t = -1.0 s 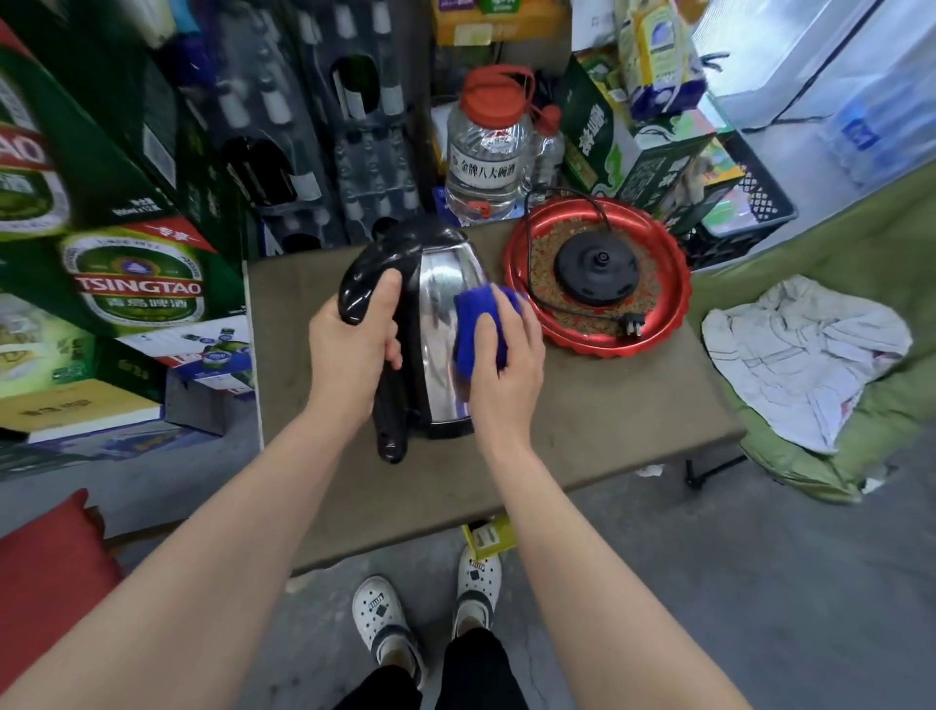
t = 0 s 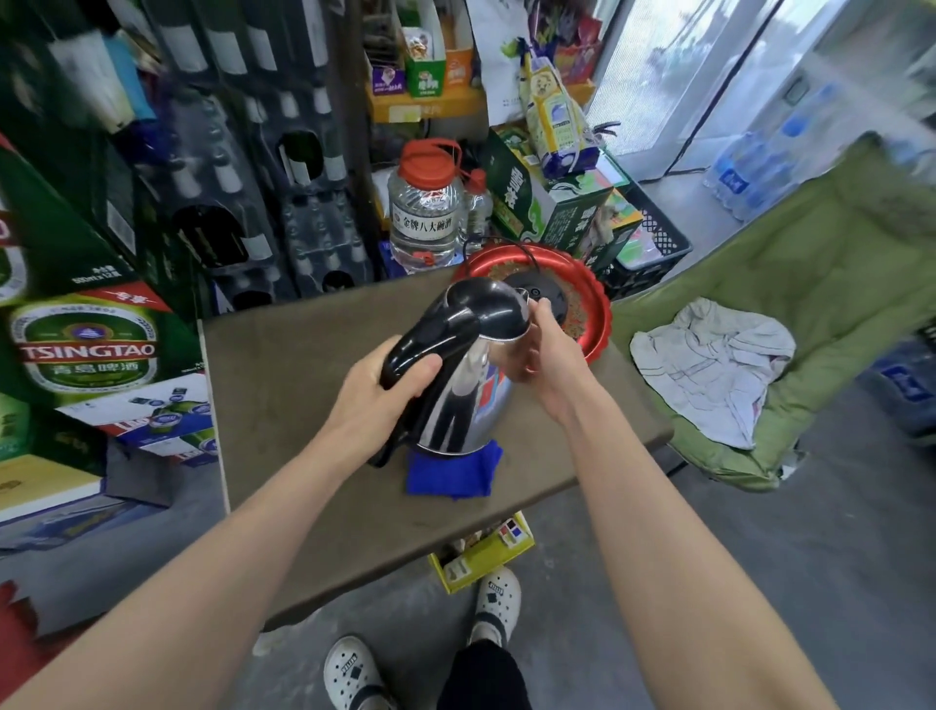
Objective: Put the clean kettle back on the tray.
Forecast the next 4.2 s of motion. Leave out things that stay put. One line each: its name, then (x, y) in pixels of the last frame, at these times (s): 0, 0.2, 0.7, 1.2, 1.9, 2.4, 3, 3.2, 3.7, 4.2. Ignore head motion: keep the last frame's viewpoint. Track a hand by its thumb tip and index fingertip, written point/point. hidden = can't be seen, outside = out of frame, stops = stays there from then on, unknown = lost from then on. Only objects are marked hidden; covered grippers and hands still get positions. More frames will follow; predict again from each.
steel electric kettle with black handle: (468, 366) (519, 328) (559, 249) (552, 257) (549, 258) (550, 254) (549, 253) (549, 249) (552, 251) (543, 262)
left hand: (440, 359)/(442, 356) (492, 337)/(488, 331) (548, 249)/(536, 233) (537, 260)/(526, 246) (561, 282)/(543, 267) (586, 267)/(552, 262) (593, 265)/(569, 255) (589, 266)/(563, 257) (591, 267)/(570, 252) (573, 301)/(546, 287)
right hand: (538, 299)/(507, 310) (586, 283)/(555, 290) (614, 204)/(600, 200) (594, 234)/(576, 211) (600, 245)/(558, 204) (588, 230)/(548, 203) (558, 205)/(541, 204) (561, 197)/(538, 196) (563, 205)/(547, 200) (572, 224)/(558, 225)

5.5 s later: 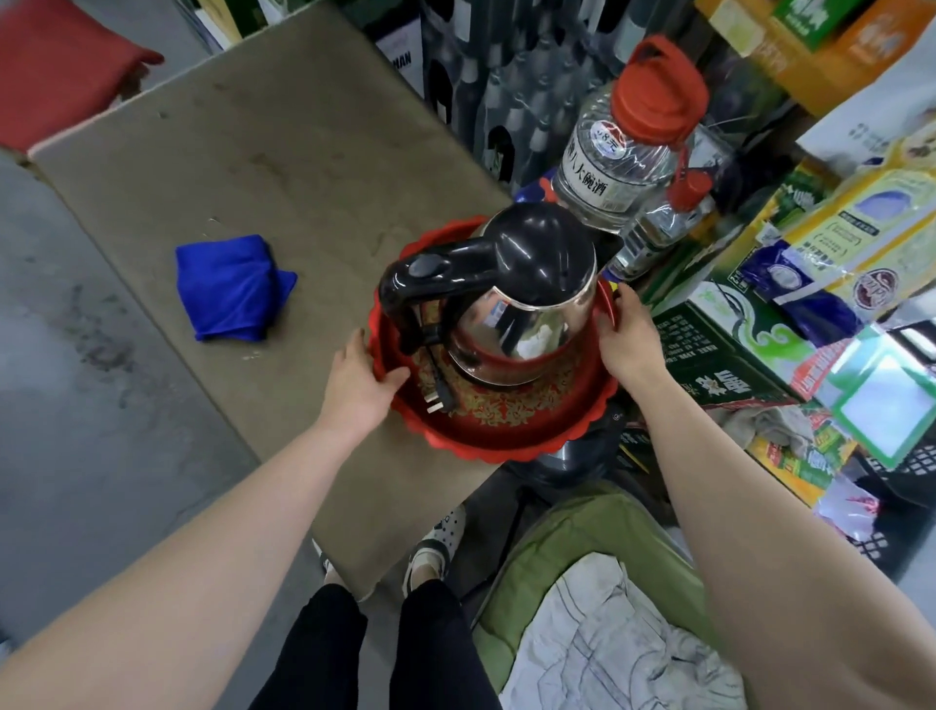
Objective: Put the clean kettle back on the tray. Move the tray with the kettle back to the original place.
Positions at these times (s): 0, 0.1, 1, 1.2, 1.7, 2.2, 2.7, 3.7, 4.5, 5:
steel electric kettle with black handle: (519, 293) (519, 293) (245, 230) (25, 213) outside outside outside outside outside outside
round red tray: (494, 366) (495, 368) (307, 345) (169, 343) outside outside outside outside outside outside
black kettle base with cord: hidden hidden (316, 367) (183, 367) outside outside outside outside hidden hidden
left hand: (406, 369)/(358, 326) (402, 367)/(357, 334) (76, 384)/(53, 331) outside outside outside outside outside outside outside
right hand: (599, 313)/(607, 290) (599, 311)/(613, 294) (402, 274)/(390, 247) (221, 258)/(209, 234) outside outside outside outside outside outside

